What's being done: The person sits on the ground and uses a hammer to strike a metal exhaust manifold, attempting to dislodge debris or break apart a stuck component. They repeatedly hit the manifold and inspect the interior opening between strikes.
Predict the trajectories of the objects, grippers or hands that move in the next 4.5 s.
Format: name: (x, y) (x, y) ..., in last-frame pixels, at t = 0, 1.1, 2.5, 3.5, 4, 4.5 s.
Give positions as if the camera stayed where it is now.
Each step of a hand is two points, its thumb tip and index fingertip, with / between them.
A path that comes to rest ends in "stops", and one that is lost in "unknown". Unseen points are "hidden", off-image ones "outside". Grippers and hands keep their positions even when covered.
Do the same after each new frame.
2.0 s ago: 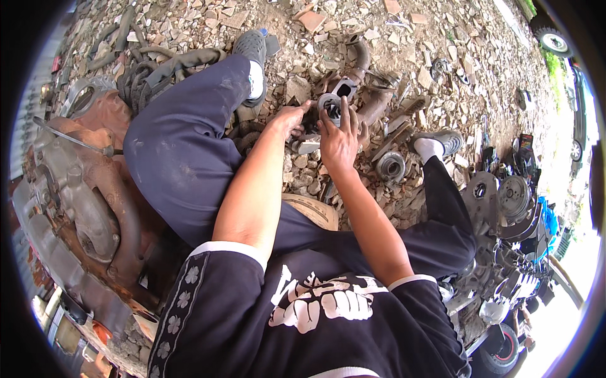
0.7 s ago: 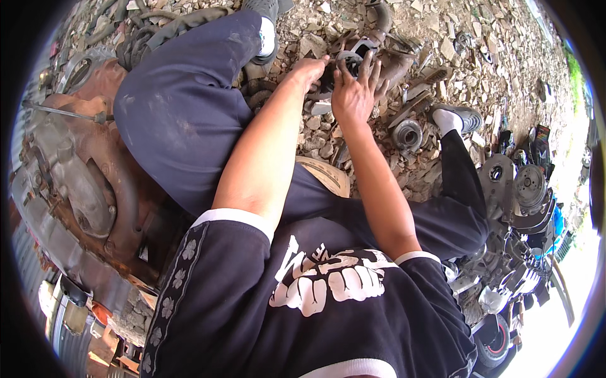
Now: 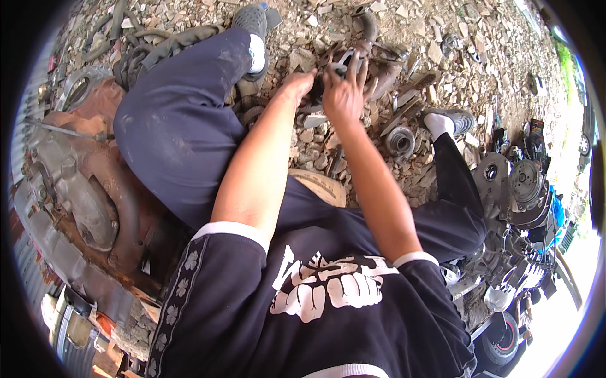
right hand: (327, 76)/(331, 65) (331, 85)/(331, 72) (332, 90)/(331, 74) (331, 86)/(330, 71) (364, 100)/(365, 89) (351, 94)/(353, 84)

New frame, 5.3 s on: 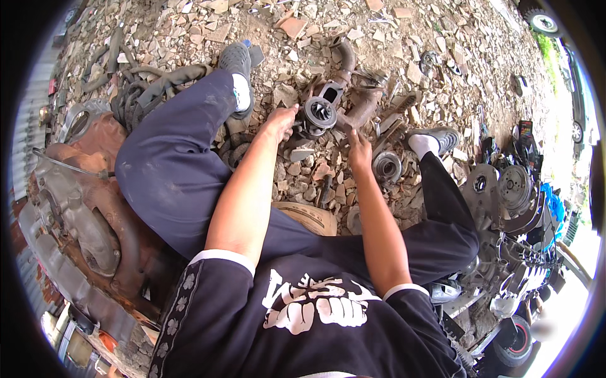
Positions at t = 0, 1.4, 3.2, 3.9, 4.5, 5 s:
reddish sandpaper sheet: hidden hidden hidden hidden (317, 136) (426, 125)
left hand: (298, 103)/(295, 117) (294, 112)/(283, 114) (329, 95)/(303, 55) (347, 104)/(323, 62) (333, 102)/(321, 61) (409, 127)/(409, 94)
right hand: (350, 131)/(350, 130) (335, 148)/(345, 145) (261, 141)/(269, 137) (266, 127)/(268, 128) (331, 124)/(327, 117) (435, 133)/(444, 114)

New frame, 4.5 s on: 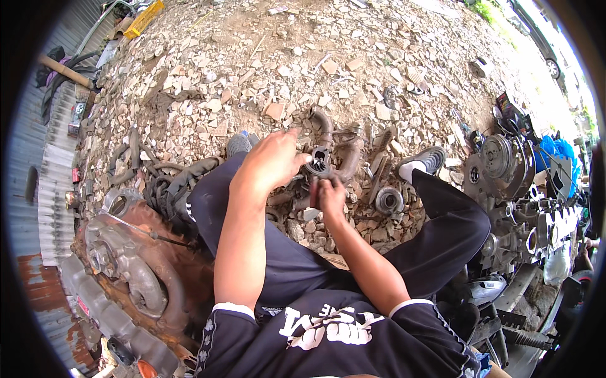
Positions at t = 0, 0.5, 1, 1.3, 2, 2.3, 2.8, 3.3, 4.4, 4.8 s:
reddish sandpaper sheet: (315, 192) (374, 145) (371, 137) (378, 143) (400, 152) (391, 154) (350, 172) (328, 175) (331, 173) (333, 172)
left hand: (306, 157)/(292, 133) (360, 153)/(353, 130) (364, 151)/(357, 137) (357, 145)/(356, 128) (316, 160)/(297, 149) (300, 175)/(284, 172) (299, 178)/(289, 183) (297, 178)/(291, 182) (295, 178)/(295, 182) (302, 176)/(295, 181)
right hand: (323, 179)/(319, 175) (382, 148)/(384, 131) (387, 141)/(387, 127) (395, 147)/(389, 134) (410, 143)/(399, 141) (387, 158)/(390, 152) (348, 172)/(347, 166) (325, 179)/(327, 169) (329, 175)/(331, 168) (333, 172)/(331, 166)

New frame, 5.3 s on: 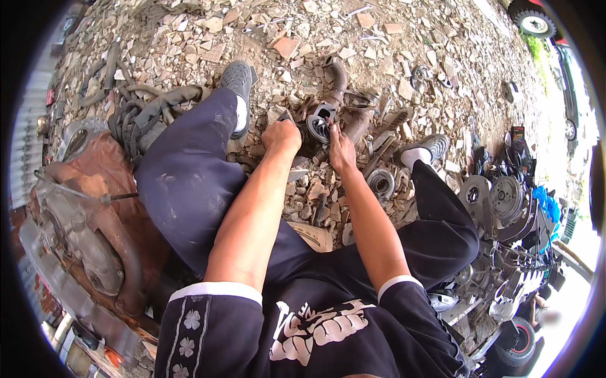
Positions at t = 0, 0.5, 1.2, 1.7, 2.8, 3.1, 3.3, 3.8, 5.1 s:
rusty turbocharger and exhaust manifold assembly: (319, 127) (316, 124) (319, 125) (317, 126) (308, 130) stops
reddish sandpaper sheet: (331, 126) (329, 132) (333, 127) (333, 135) (312, 109) (310, 117) (312, 110) stops
left hand: (290, 129)/(287, 133) (288, 132)/(284, 134) (296, 132)/(288, 132) (291, 132)/(284, 131) (292, 137)/(289, 132) (301, 135)/(284, 134) (292, 138)/(287, 132) stops
right hand: (334, 128)/(334, 127) (323, 137)/(334, 125) (318, 130)/(335, 117) (323, 141)/(333, 125) (311, 107)/(315, 111) (312, 123)/(315, 119) (308, 117)/(312, 109) (308, 122)/(313, 113) (306, 122)/(313, 117)

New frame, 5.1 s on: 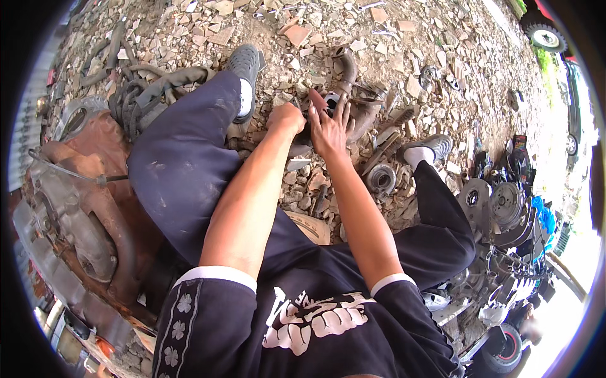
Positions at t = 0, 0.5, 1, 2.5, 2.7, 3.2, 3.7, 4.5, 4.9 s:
rusty turbocharger and exhaust manifold assembly: (309, 121) (311, 120) (323, 117) (314, 124) (316, 123) stops
reddish sandpaper sheet: (317, 100) (319, 112) (372, 134) (351, 119) (354, 119) (384, 131) (371, 126) stops
wooden-handled wire brush: (383, 149) (383, 149) (383, 149) (383, 149) (383, 149) (383, 149) (383, 149) (391, 153) (362, 117)
left hand: (297, 125)/(291, 117) (305, 121)/(284, 120) (302, 122)/(287, 117) (293, 127)/(278, 130) (294, 126)/(277, 131) (297, 124)/(277, 123) (295, 125)/(275, 126) (297, 124)/(275, 123) (292, 127)/(282, 122)
right hand: (311, 111)/(318, 107) (315, 127)/(321, 118) (376, 138)/(371, 128) (358, 117)/(349, 112) (360, 117)/(352, 113) (379, 137)/(378, 133) (393, 127)/(408, 132) (378, 160)/(392, 164) (355, 138)/(369, 130)

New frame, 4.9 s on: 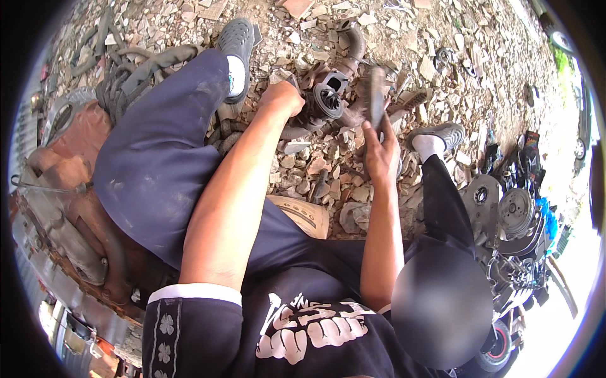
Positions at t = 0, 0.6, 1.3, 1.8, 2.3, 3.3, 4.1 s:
wooden-handled wire brush: (376, 106) (318, 80) (309, 116) (318, 138) (292, 126) (293, 130) (284, 141)
left hand: (296, 106)/(286, 99) (302, 101)/(299, 96) stops
right hand: (365, 125)/(382, 117) (340, 101)/(349, 97) (345, 133)/(362, 119) (355, 141)/(365, 137) (346, 133)/(353, 108) (344, 128)/(352, 103) (343, 137)/(352, 111)

